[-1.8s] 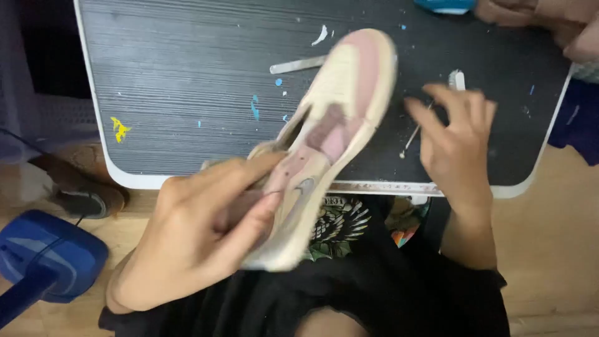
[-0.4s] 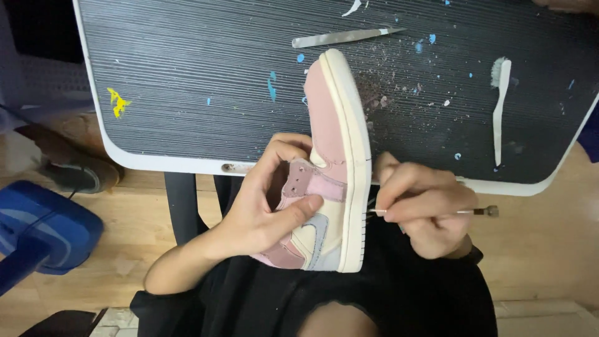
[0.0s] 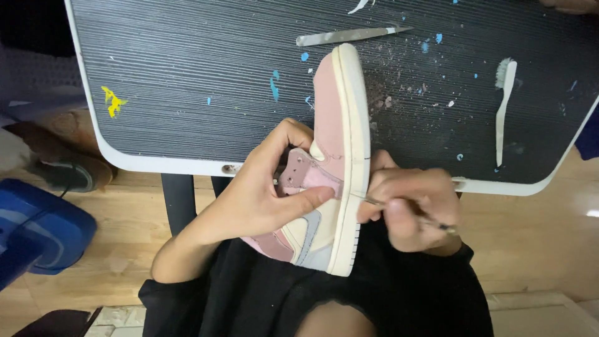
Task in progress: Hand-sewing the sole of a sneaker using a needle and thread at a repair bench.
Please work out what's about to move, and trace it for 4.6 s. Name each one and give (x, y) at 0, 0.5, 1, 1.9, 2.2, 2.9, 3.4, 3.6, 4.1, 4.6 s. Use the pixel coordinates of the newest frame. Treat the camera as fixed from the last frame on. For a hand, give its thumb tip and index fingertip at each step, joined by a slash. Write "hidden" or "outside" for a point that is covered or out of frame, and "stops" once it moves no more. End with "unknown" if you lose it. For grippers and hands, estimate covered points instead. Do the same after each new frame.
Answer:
pink and cream sneaker: (323, 171) (333, 167) (336, 166) (339, 165) (344, 162) (387, 157) (364, 159) (363, 157) (360, 155) (359, 155)
thin metal awl: (402, 212) (394, 209) (390, 211) (395, 214) (406, 216) (426, 205) (430, 203) (446, 196) (437, 203) (430, 209)
left hand: (331, 189)/(312, 156) (337, 189)/(315, 169) (339, 190)/(307, 179) (343, 185)/(309, 183) (317, 171)/(318, 180) (387, 233)/(395, 198) (369, 194)/(337, 205) (366, 184)/(316, 198) (362, 183)/(310, 194) (362, 181)/(307, 193)
right hand: (390, 203)/(374, 199) (397, 187)/(377, 204) (377, 205)/(373, 206) (383, 204)/(379, 208) (403, 191)/(398, 199) (418, 205)/(401, 195) (418, 217)/(407, 190) (446, 202)/(409, 187) (431, 196)/(399, 192) (414, 208)/(397, 194)

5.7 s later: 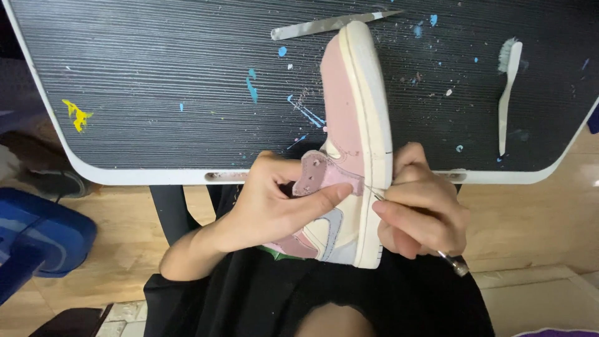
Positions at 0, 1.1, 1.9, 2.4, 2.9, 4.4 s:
thin metal awl: (414, 228) (421, 221) (424, 218) (423, 221) stops
right hand: (402, 247)/(381, 208) (405, 209)/(388, 207) (407, 215)/(390, 208) (403, 216)/(387, 210) (404, 216)/(388, 209) (415, 217)/(391, 211)

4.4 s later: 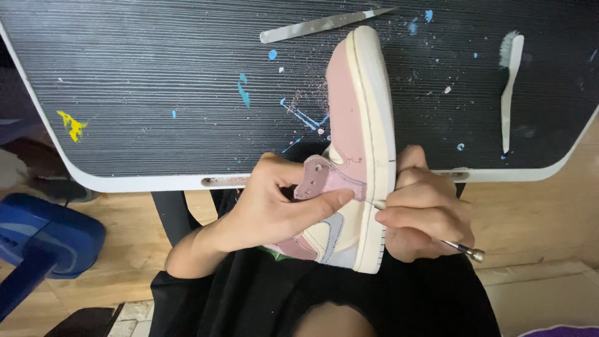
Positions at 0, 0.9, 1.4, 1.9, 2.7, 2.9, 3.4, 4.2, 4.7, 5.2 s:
right hand: (410, 223)/(387, 215) (399, 211)/(385, 214) (418, 240)/(388, 213) (405, 223)/(383, 215) (413, 234)/(385, 215) (400, 223)/(381, 212) (416, 219)/(388, 213) (400, 216)/(385, 214) (403, 216)/(383, 211) (414, 223)/(386, 212)

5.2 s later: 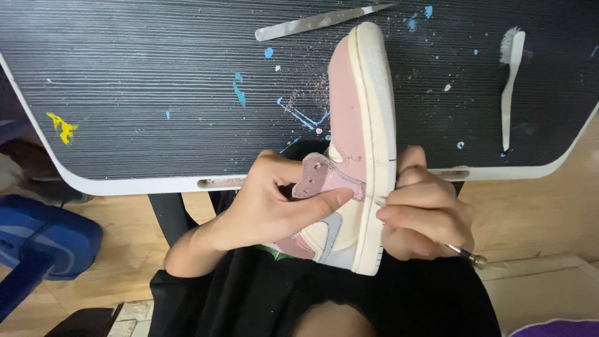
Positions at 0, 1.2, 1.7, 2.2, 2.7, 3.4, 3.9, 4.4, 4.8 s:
right hand: (415, 226)/(386, 214) (415, 225)/(388, 215) (417, 224)/(390, 218) (414, 245)/(389, 219) (412, 250)/(389, 216) (421, 251)/(390, 219) (419, 248)/(388, 222) (428, 250)/(394, 221) (424, 238)/(390, 219)

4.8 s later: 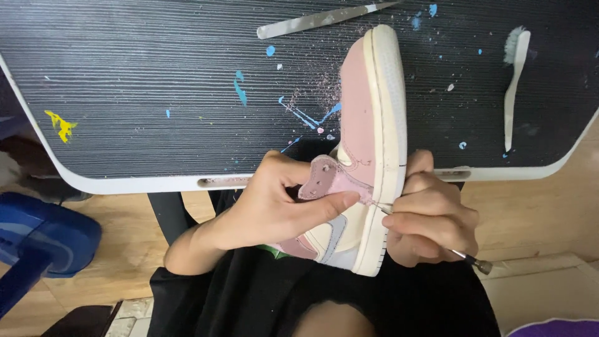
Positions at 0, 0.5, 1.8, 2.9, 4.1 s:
right hand: (426, 240)/(392, 220) (426, 247)/(392, 224) (423, 248)/(391, 220) (410, 219)/(389, 220) (413, 253)/(389, 222)

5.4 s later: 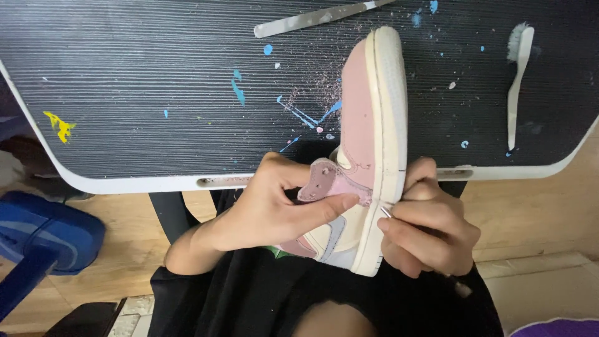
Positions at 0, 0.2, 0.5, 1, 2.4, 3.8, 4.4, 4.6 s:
thin metal awl: (420, 244) (419, 243) (421, 242) (423, 244) (438, 235) (481, 251) (435, 241) (433, 240)
left hand: (353, 197)/(294, 207) (354, 197)/(291, 205) (352, 195)/(290, 205) (352, 196)/(291, 205) (358, 200)/(318, 215) (359, 203)/(357, 200) (359, 200)/(307, 211) (360, 197)/(307, 210)
right hand: (401, 243)/(387, 225) (393, 226)/(387, 224) (401, 231)/(386, 224) (420, 250)/(389, 228) (383, 203)/(379, 211) (451, 260)/(432, 223) (403, 241)/(389, 213) (389, 231)/(386, 212)

